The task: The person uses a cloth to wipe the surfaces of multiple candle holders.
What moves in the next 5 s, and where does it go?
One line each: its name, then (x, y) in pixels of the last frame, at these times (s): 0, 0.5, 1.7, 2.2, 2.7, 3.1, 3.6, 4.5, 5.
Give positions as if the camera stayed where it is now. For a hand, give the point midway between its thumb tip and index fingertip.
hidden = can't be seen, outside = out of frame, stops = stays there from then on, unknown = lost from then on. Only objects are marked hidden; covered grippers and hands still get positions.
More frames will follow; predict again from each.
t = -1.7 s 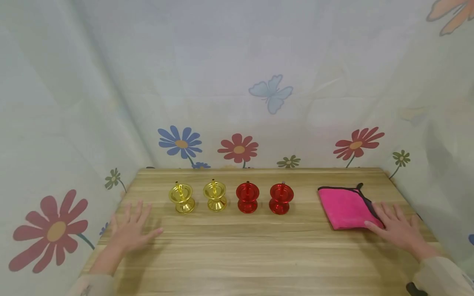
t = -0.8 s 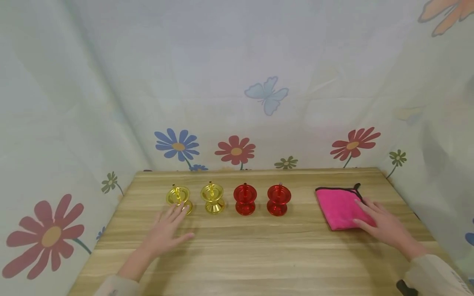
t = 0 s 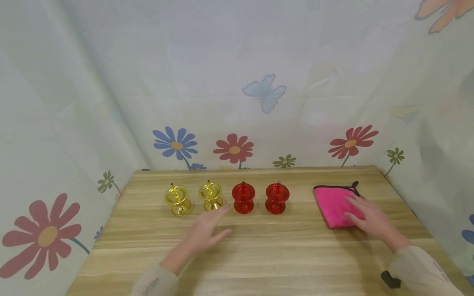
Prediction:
red candle holder: (276, 197) (276, 197) (276, 197) (276, 197) (277, 197) (278, 197) (283, 200) (287, 205) (290, 209)
pink cloth with black trim: (342, 206) (342, 206) (342, 206) (342, 206) (342, 206) (344, 203) (344, 202) (341, 202) (331, 201)
left hand: (226, 217) (245, 213) (271, 194) (272, 190) (270, 191) (273, 192) (278, 196) (283, 201) (287, 204)
right hand: (337, 205) (333, 208) (322, 213) (321, 214) (321, 213) (321, 211) (323, 207) (334, 190) (326, 187)

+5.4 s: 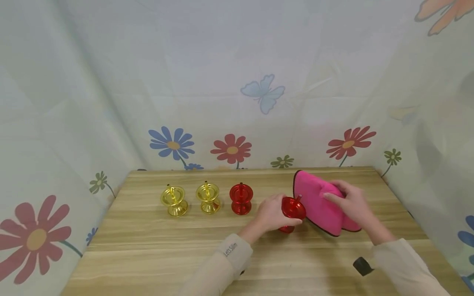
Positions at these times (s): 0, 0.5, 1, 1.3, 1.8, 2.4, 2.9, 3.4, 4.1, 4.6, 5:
red candle holder: (291, 211) (293, 212) (296, 210) (295, 209) (293, 210) (288, 210) (284, 210) (281, 210) (278, 212) (279, 214) (280, 215)
pink cloth with black trim: (323, 203) (316, 208) (316, 211) (319, 219) (316, 221) (313, 220) (309, 213) (297, 208) (301, 211) (314, 230) (315, 233)
right hand: (316, 187) (304, 193) (301, 197) (301, 195) (300, 197) (297, 195) (294, 200) (292, 206) (283, 210) stops

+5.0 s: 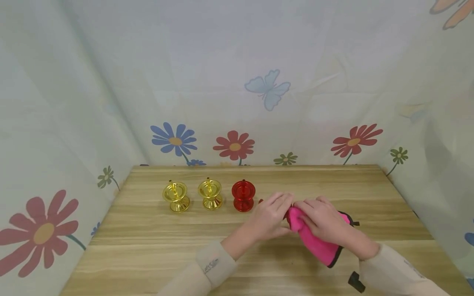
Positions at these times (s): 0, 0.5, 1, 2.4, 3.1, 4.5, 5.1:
red candle holder: (284, 214) (281, 213) (281, 212) (280, 211) (276, 212) (276, 205) (284, 209)
pink cloth with black trim: (321, 233) (320, 231) (317, 232) (317, 231) (317, 226) (324, 220) (317, 227)
left hand: (290, 213) (287, 216) (284, 212) (286, 210) (280, 207) (277, 203) (286, 207)
right hand: (289, 208) (287, 211) (286, 209) (287, 209) (284, 210) (308, 191) (298, 197)

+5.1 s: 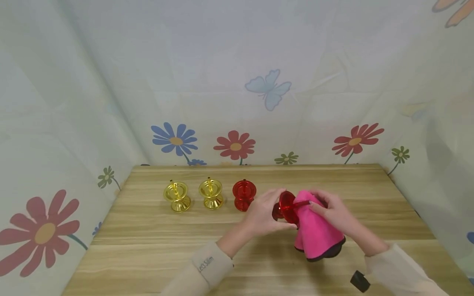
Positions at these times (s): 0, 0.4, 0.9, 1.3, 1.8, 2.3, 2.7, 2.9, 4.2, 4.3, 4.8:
red candle holder: (284, 209) (284, 208) (282, 209) (283, 213) (280, 219) (281, 217) (284, 218) (285, 210) (278, 220) (277, 220) (281, 209)
pink cloth with black trim: (318, 227) (312, 230) (307, 230) (308, 232) (307, 236) (312, 235) (314, 235) (312, 232) (307, 238) (306, 239) (305, 234)
right hand: (298, 197) (296, 201) (288, 204) (287, 206) (286, 209) (288, 206) (291, 207) (292, 202) (285, 209) (284, 210) (287, 203)

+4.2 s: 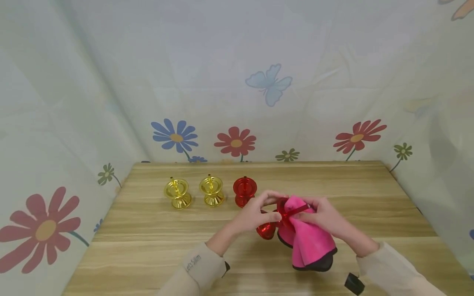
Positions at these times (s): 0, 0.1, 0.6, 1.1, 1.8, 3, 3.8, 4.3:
red candle holder: (278, 217) (278, 218) (282, 206) (278, 219) (281, 206) (273, 205) (277, 197) (275, 195)
pink cloth with black trim: (308, 235) (307, 237) (306, 232) (308, 238) (307, 232) (307, 210) (296, 218) (287, 223)
left hand: (279, 203) (278, 202) (282, 203) (280, 208) (283, 205) (269, 196) (270, 188) (268, 189)
right hand: (286, 207) (285, 207) (288, 200) (284, 209) (288, 202) (304, 193) unknown

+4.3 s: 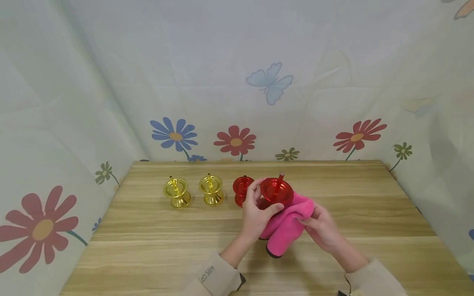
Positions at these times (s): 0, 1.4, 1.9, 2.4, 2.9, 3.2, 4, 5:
red candle holder: (276, 195) (280, 200) (280, 204) (281, 201) (282, 204) (282, 208) (283, 205) (286, 198)
pink cloth with black trim: (288, 223) (294, 225) (295, 224) (296, 223) (298, 226) (298, 229) (301, 226) (300, 220)
left hand: (268, 188) (266, 190) (269, 192) (266, 188) (270, 191) (270, 190) (271, 191) (278, 191)

